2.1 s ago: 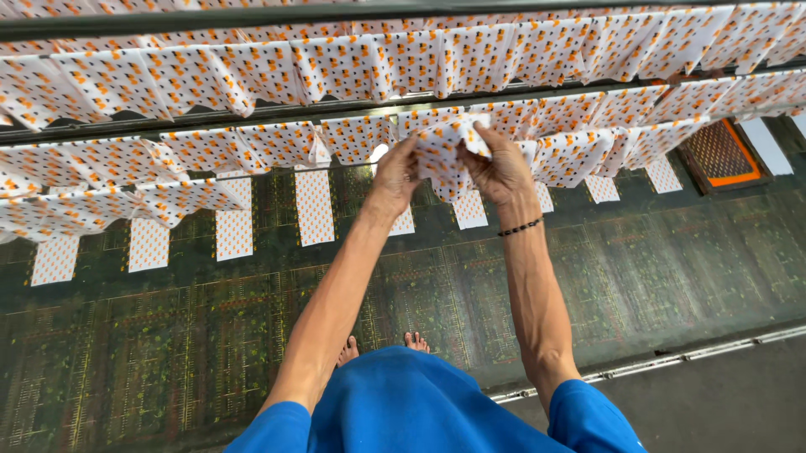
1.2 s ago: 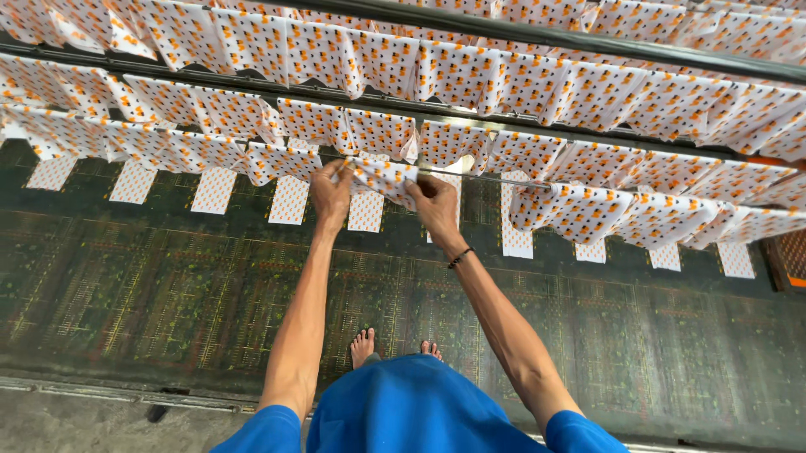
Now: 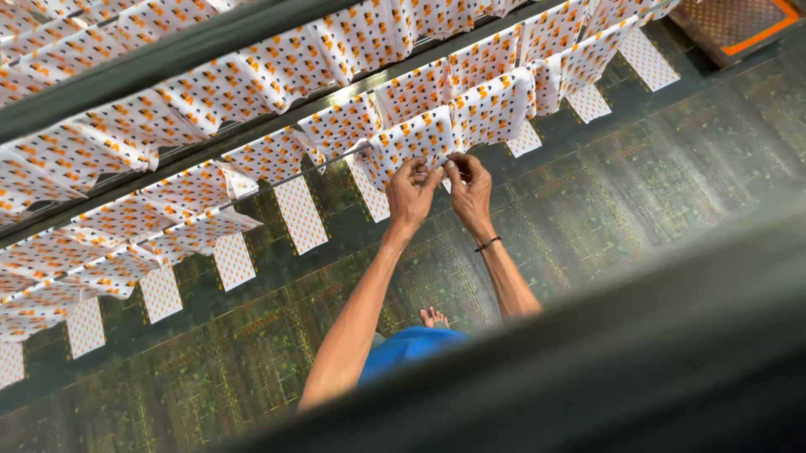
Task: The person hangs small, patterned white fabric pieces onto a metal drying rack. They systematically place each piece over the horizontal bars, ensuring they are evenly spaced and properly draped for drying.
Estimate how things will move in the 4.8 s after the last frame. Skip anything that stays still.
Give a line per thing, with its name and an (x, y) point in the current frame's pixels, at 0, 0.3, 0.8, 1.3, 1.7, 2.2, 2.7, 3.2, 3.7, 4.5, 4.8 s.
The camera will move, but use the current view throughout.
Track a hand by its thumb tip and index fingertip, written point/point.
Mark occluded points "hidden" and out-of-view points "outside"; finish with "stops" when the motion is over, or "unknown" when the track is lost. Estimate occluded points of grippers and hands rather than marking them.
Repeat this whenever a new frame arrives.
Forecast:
white fabric piece with orange print: (409, 145) (418, 147) (419, 147) (423, 146) (423, 150) (376, 125) (304, 198) (285, 210) stops
white fabric piece with orange print: hidden hidden hidden hidden hidden hidden (403, 165) (403, 165) (403, 165) (445, 130) (459, 133)
bunch of white fabric with orange print: hidden hidden hidden hidden hidden hidden hidden hidden (586, 78) (627, 54) outside
left hand: (441, 172)/(427, 164) (442, 169)/(437, 163) (438, 177)/(428, 165) (427, 171)/(417, 158) (396, 172)/(388, 175) (328, 108)/(359, 116) (273, 190)/(269, 186) (262, 220)/(260, 216) (256, 236)/(243, 232) (431, 160)/(416, 152) (445, 146)/(427, 141)
right hand: (447, 164)/(450, 157) (438, 183)/(441, 175) (453, 174)/(467, 166) (476, 170)/(479, 168) (435, 119)/(444, 126) (384, 92)/(381, 100) (319, 171)/(323, 171) (296, 206)/(306, 199) (419, 179)/(426, 173) (669, 24)/(673, 23) (641, 46)/(663, 29)

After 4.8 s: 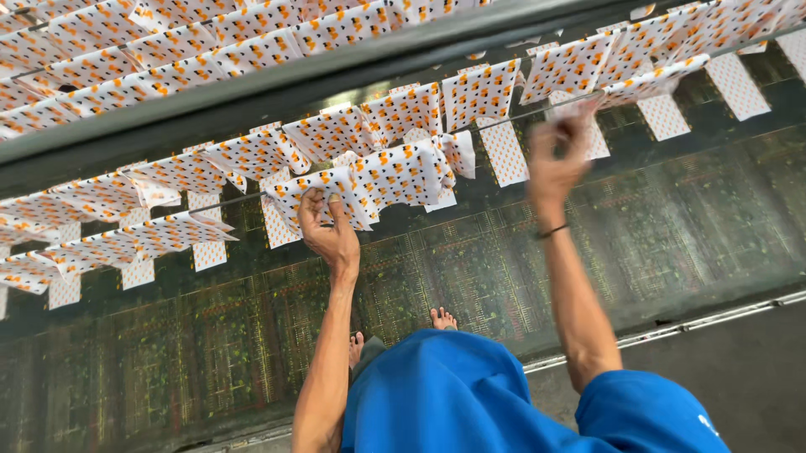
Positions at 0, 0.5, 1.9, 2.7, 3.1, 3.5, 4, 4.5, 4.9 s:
white fabric piece with orange print: (317, 199) (318, 196) (303, 195) (306, 199) (307, 202) (305, 200) (301, 199) (324, 179) (373, 128)
crumpled white fabric with orange print: (458, 154) (578, 122) (596, 114) (596, 114) (596, 114) (596, 114) (596, 114) hidden hidden
left hand: (334, 197)/(317, 190) (323, 213)/(304, 208) (337, 207)/(337, 198) (341, 224)/(340, 213) (343, 227)/(342, 220) (330, 230)/(334, 221) (320, 236)/(327, 228) (268, 203)/(250, 197) (379, 173)/(370, 170)
right hand: (546, 128)/(568, 115) (595, 106)/(626, 102) (362, 210)/(368, 200) (346, 213)/(349, 205) (349, 214)/(350, 213) (349, 218)/(353, 213) (363, 204)/(369, 205) (354, 145)/(352, 150) (389, 93)/(384, 96)

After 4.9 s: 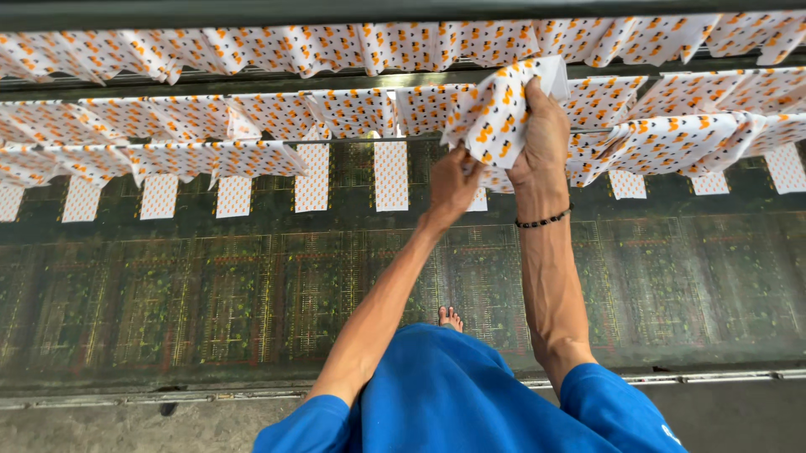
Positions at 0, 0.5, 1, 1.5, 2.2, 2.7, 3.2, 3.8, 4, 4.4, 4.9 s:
white fabric piece with orange print: (501, 113) (436, 129) (387, 176) (379, 157) (327, 157) stops
white fabric piece with orange print: hidden (521, 152) (521, 152) (521, 152) (514, 154) (525, 164) (536, 165) (550, 165) (557, 164) (544, 152) (439, 145)
left hand: (486, 159)/(472, 154) (352, 119)/(419, 116) (354, 188)/(357, 185) (348, 141)/(344, 136) (351, 157)/(330, 152) (530, 214)/(511, 195) (517, 199)/(515, 192) (522, 187)/(500, 180) (499, 159)/(481, 164) (489, 128)/(489, 138) (408, 119)/(407, 124)
right hand: (533, 82)/(522, 84) (465, 100)/(450, 108) (419, 145)/(431, 142) (404, 139)/(411, 138) (533, 164)/(559, 158) (527, 190)/(527, 189) (531, 190)/(525, 192) (546, 145)/(535, 149) (551, 139)/(537, 144) (555, 129)/(542, 131) (463, 125)/(456, 122)

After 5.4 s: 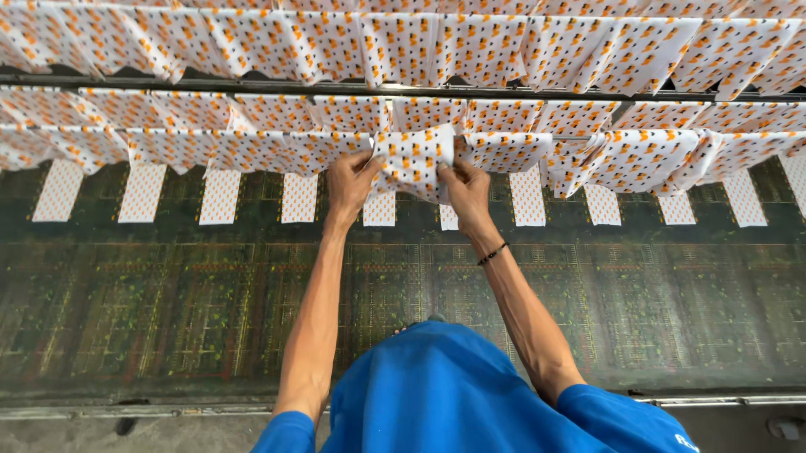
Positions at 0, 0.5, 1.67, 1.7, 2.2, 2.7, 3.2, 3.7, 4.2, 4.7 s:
white fabric piece with orange print: (413, 160) (415, 143) (412, 163) (412, 163) hidden hidden hidden hidden hidden hidden
white fabric piece with orange print: (506, 151) (506, 151) (504, 164) (504, 163) (406, 162) stops
white fabric piece with orange print: (632, 160) (632, 160) (632, 160) (632, 160) (645, 162) (705, 162) (720, 172) (741, 172) (740, 165) (728, 173)
left hand: (386, 158)/(380, 155) (391, 116)/(382, 111) (470, 175)/(458, 155) (479, 176)/(464, 154) (638, 178)/(613, 148) (733, 202)/(709, 182) (742, 195)/(741, 183) (739, 196)/(735, 180) (740, 196)/(745, 179) (717, 215)/(717, 205)
right hand: (435, 163)/(437, 158) (445, 119)/(451, 116) (534, 151)/(538, 149) (537, 151)/(540, 150) (674, 152)/(676, 153) (712, 192)/(719, 178) (728, 193)/(723, 189) (759, 202)/(781, 201) (721, 207)/(725, 201) (713, 208)/(707, 205)

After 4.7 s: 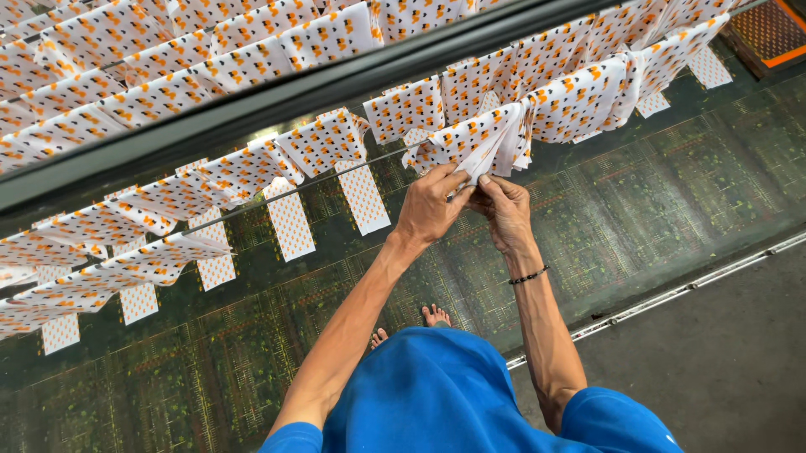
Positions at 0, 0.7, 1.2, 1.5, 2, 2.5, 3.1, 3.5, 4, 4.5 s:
white fabric piece with orange print: (472, 142) (472, 140) (487, 129) (474, 110) (327, 186) (253, 223) (254, 215) (247, 218) stops
left hand: (472, 191)/(468, 181) (467, 186)/(466, 183) (430, 137)/(450, 150) (437, 85)/(442, 96) (286, 165)/(285, 173) (210, 218)/(205, 220) (212, 221)/(187, 223) (315, 207)/(298, 205) (503, 163)/(487, 154) (486, 152)/(485, 146)
right hand: (481, 178)/(475, 176) (516, 162)/(517, 163) (498, 105)/(495, 103) (484, 82)/(476, 81) (335, 153)/(330, 156) (241, 213)/(250, 213) (262, 221)/(269, 211) (462, 166)/(484, 162) (503, 155)/(506, 148) (500, 154)/(513, 145)

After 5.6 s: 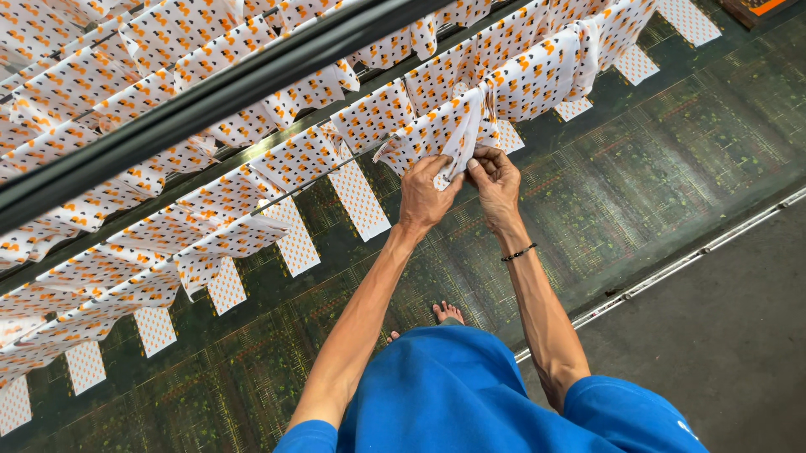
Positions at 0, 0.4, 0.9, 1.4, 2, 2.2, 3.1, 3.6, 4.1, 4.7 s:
white fabric piece with orange print: (437, 137) (439, 140) (447, 140) (433, 112) (311, 155) (319, 216) (307, 206) (307, 206) (307, 206) hidden
white fabric piece with orange print: hidden hidden hidden hidden (389, 154) (389, 154) (411, 159) (421, 151) (459, 136) (475, 105)
left hand: (457, 174)/(454, 161) (450, 172)/(452, 166) (436, 179)/(413, 170) (397, 102)/(412, 106) (275, 151)/(281, 155) (292, 218)/(290, 214) (321, 232)/(288, 227) (469, 167)/(436, 154) (444, 163)/(444, 154) (410, 147)/(380, 155)
right hand: (470, 159)/(475, 152) (481, 159)/(487, 153) (468, 122)/(464, 125) (455, 78)/(452, 77) (327, 115)/(323, 128) (326, 184)/(330, 194) (450, 136)/(468, 118) (443, 137)/(451, 132) (450, 149)/(449, 136) (532, 80)/(585, 59)

